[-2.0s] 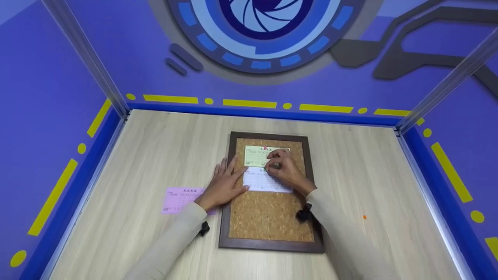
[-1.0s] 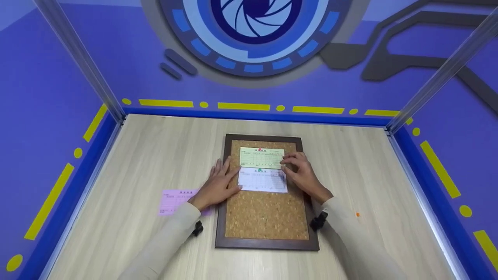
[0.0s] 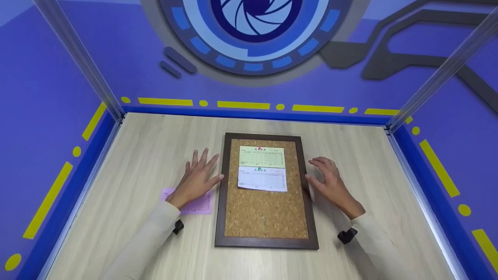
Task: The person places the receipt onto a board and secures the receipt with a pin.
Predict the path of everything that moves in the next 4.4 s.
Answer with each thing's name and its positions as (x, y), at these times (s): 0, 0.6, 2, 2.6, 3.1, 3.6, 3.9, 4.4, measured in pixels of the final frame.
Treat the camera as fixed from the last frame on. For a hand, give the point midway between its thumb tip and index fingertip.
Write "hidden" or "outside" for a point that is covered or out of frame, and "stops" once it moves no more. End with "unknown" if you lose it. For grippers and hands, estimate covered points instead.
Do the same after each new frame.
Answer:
left hand: (223, 168) (222, 171) (212, 176) (207, 178) (199, 179) (189, 183) (182, 187) (178, 192)
right hand: (310, 172) (312, 178) (311, 178) (307, 182) stops

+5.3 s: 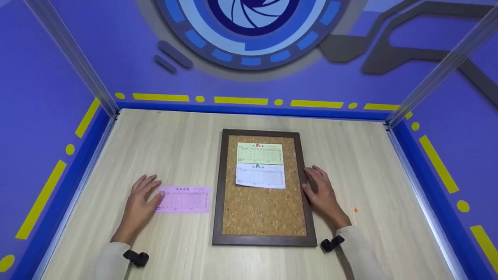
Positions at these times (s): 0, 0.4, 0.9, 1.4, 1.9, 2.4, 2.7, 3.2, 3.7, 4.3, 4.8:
pink receipt: (183, 199) (183, 199) (183, 199) (183, 199) (183, 200) (183, 200) (182, 200) (181, 194) (181, 190) (181, 182) (186, 177)
left hand: (165, 190) (165, 189) (164, 191) (165, 192) (165, 194) (164, 194) (162, 191) (163, 188) (161, 183) (161, 175) (166, 171)

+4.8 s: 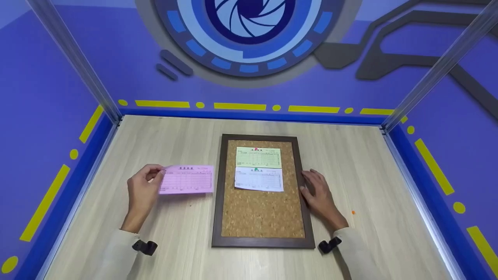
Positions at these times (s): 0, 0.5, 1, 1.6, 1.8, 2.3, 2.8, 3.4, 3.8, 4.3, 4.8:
pink receipt: (186, 180) (191, 179) (198, 180) (206, 180) (210, 180) (219, 179) (225, 179) (230, 180) (234, 182) (239, 184) (247, 189)
left hand: (167, 174) (171, 172) (179, 172) (187, 172) (191, 171) (201, 170) (208, 170) (213, 169) (216, 170) (220, 173) (226, 180)
right hand: (304, 182) (304, 182) (303, 182) (287, 180) (282, 181) (272, 184) (266, 185) (260, 188) (265, 187) (266, 192) (276, 194)

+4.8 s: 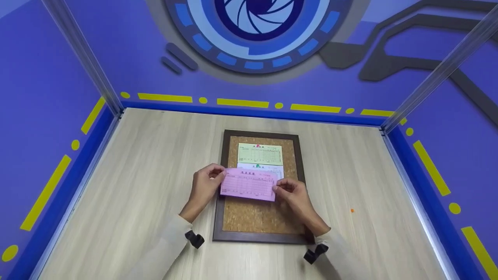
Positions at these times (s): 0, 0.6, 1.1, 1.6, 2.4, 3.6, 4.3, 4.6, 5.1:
pink receipt: (249, 184) (256, 191) (258, 194) (257, 197) (258, 198) stops
left hand: (229, 175) (236, 181) (238, 185) (239, 187) (240, 189) stops
right hand: (277, 190) (284, 194) (285, 199) (285, 202) stops

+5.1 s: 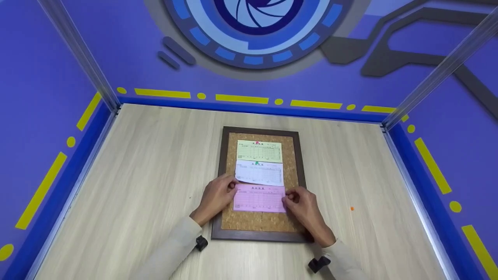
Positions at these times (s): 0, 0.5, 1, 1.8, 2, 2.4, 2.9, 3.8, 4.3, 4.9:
right hand: (288, 199) (292, 193) (307, 192) (331, 194) (335, 194) (340, 197) (344, 198) (351, 208) (354, 211) (355, 213)

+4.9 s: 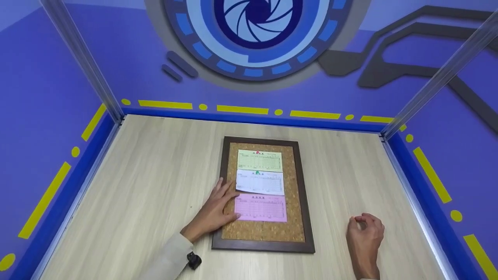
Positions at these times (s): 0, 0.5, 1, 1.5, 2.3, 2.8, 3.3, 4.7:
orange push pin: (353, 218) (353, 218) (354, 217) (351, 214) (330, 203) (321, 201) (315, 201) (298, 195)
right hand: (356, 222) (355, 223) (354, 221) (352, 218) (332, 207) (324, 205) (318, 205) (299, 199)

